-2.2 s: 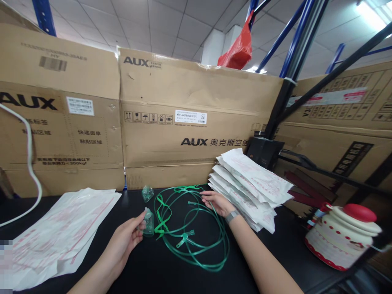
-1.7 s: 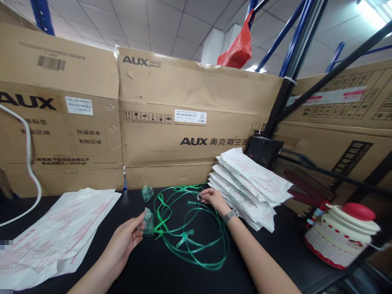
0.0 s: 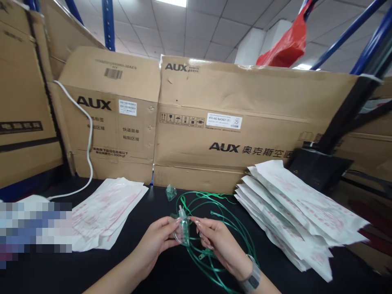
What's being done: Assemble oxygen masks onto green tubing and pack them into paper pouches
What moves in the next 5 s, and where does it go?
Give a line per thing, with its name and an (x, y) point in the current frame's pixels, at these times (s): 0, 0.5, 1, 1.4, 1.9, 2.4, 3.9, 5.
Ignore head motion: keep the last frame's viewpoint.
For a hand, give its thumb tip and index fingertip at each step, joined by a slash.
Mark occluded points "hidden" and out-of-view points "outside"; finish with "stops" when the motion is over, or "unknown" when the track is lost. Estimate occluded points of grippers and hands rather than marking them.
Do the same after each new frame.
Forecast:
silver metal nose clip strip: (192, 219) (199, 218) (189, 232) (184, 241) (185, 242) (185, 243) (191, 233) (192, 229)
left hand: (180, 220)/(179, 229) (183, 220)/(181, 229) (181, 217)/(178, 229) (184, 220)/(179, 232) (183, 219)/(179, 232) (183, 219)/(179, 233) (187, 226)/(183, 229) (189, 229)/(185, 224)
right hand: (197, 223)/(190, 220) (201, 217)/(201, 224) (191, 231)/(193, 240) (184, 242)/(193, 246) (186, 243)/(197, 244) (187, 241)/(196, 243) (192, 239)/(192, 232) (197, 231)/(195, 233)

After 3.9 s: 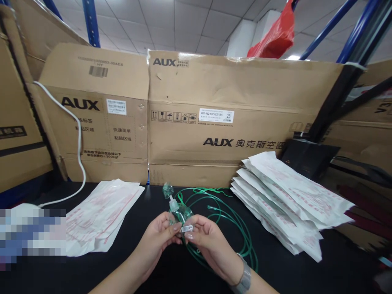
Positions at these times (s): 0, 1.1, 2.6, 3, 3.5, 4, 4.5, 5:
silver metal nose clip strip: (187, 229) (187, 225) (192, 232) stops
left hand: (182, 222)/(179, 225) (184, 225)/(181, 221) (190, 235)/(184, 222) (191, 234)/(184, 223) (189, 232)/(184, 221) (191, 238)/(182, 227) (188, 232)/(184, 220) (185, 230)/(177, 228)
right hand: (187, 235)/(187, 227) (192, 226)/(190, 228) (195, 218)/(201, 235) (196, 219)/(202, 235) (194, 220)/(195, 231) (195, 224)/(197, 232) (195, 220)/(196, 231) (196, 223)/(195, 239)

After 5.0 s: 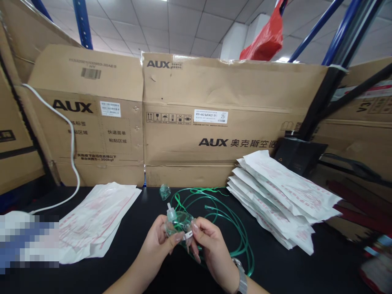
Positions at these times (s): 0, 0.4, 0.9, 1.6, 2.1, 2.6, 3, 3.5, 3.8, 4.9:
left hand: (182, 230)/(175, 229) (181, 225)/(174, 225) (185, 232)/(182, 224) (182, 225)/(179, 229) (190, 239)/(183, 223) (191, 239)/(184, 229) (182, 224)/(182, 228) (187, 234)/(179, 225) (185, 229)/(180, 219) (182, 225)/(179, 223)
right hand: (193, 223)/(193, 239) (193, 217)/(192, 234) (193, 219)/(195, 232) (193, 214)/(196, 228) (187, 221)/(192, 233) (186, 226)/(191, 234) (189, 215)/(192, 230) (190, 216)/(190, 234) (189, 218)/(191, 233) (190, 219)/(193, 229)

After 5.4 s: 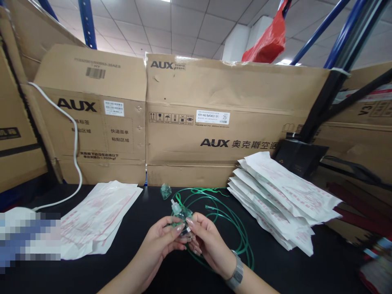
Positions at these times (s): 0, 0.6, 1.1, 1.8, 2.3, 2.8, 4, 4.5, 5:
clear green oxygen mask: (181, 220) (181, 221) (180, 222) (184, 222) (183, 220) (185, 230) (184, 224) (186, 223) (192, 222)
silver metal nose clip strip: (187, 231) (186, 231) (183, 235) (187, 232) (187, 231) (188, 247) (186, 236) (187, 240) (192, 229)
left hand: (184, 225)/(182, 221) (184, 226)/(182, 221) (184, 228)/(181, 224) (185, 228)/(188, 229) (182, 225)/(184, 222) (188, 238)/(189, 238) (187, 234)/(190, 230) (190, 239)/(188, 229) (182, 222)/(192, 229)
right hand: (189, 219)/(195, 228) (187, 221)/(194, 229) (186, 228)/(189, 233) (191, 221)/(198, 227) (189, 222)/(197, 225) (193, 240)/(192, 240) (194, 217)/(186, 234) (190, 230)/(193, 235) (198, 224)/(198, 229)

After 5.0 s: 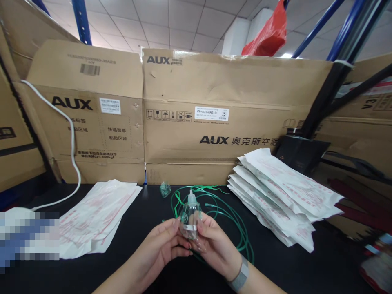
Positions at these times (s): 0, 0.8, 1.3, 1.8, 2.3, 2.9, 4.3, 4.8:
clear green oxygen mask: (191, 220) (186, 222) (185, 230) (189, 215) (191, 216) (190, 220) (196, 248) (198, 252)
silver metal nose clip strip: (190, 228) (183, 237) (183, 249) (182, 228) (181, 226) (180, 222) (190, 239) (191, 244)
left hand: (181, 221)/(191, 228) (180, 225)/(184, 232) (183, 232)/(185, 240) (180, 221)/(180, 226) (178, 219)/(184, 220) (181, 226)/(183, 227) (188, 237)/(188, 245) (189, 243)/(187, 253)
right hand: (197, 223)/(197, 227) (189, 226)/(191, 232) (190, 238)/(187, 243) (187, 224)/(185, 230) (182, 227)/(179, 235) (199, 209)/(192, 212) (188, 226)/(191, 235) (189, 231)/(193, 240)

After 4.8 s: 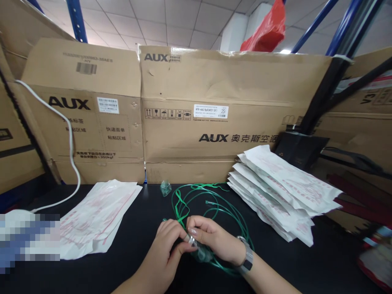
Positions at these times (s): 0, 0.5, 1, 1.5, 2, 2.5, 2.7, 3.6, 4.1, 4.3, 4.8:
clear green oxygen mask: (200, 249) (195, 246) (197, 239) (194, 239) (196, 239) (194, 239) (194, 239) (186, 215) (187, 219) stops
silver metal nose clip strip: (192, 241) (190, 234) (189, 232) (187, 230) (188, 228) (186, 229) (186, 229) (177, 216) (179, 222) stops
left hand: (191, 240)/(189, 250) (187, 233)/(187, 242) (185, 230)/(181, 243) (180, 220)/(180, 238) (188, 231)/(189, 237) (186, 228)/(177, 240) (185, 228)/(181, 241) (171, 212)/(175, 207) (177, 215)/(181, 216) (179, 217)/(181, 217) (180, 216)/(183, 219)
right hand: (190, 229)/(195, 237) (191, 218)/(191, 231) (194, 213)/(196, 234) (193, 212)/(196, 233) (193, 208)/(196, 229) (192, 213)/(197, 230) (192, 211)/(196, 231) (196, 204)/(186, 211) (196, 209)/(191, 207) stops

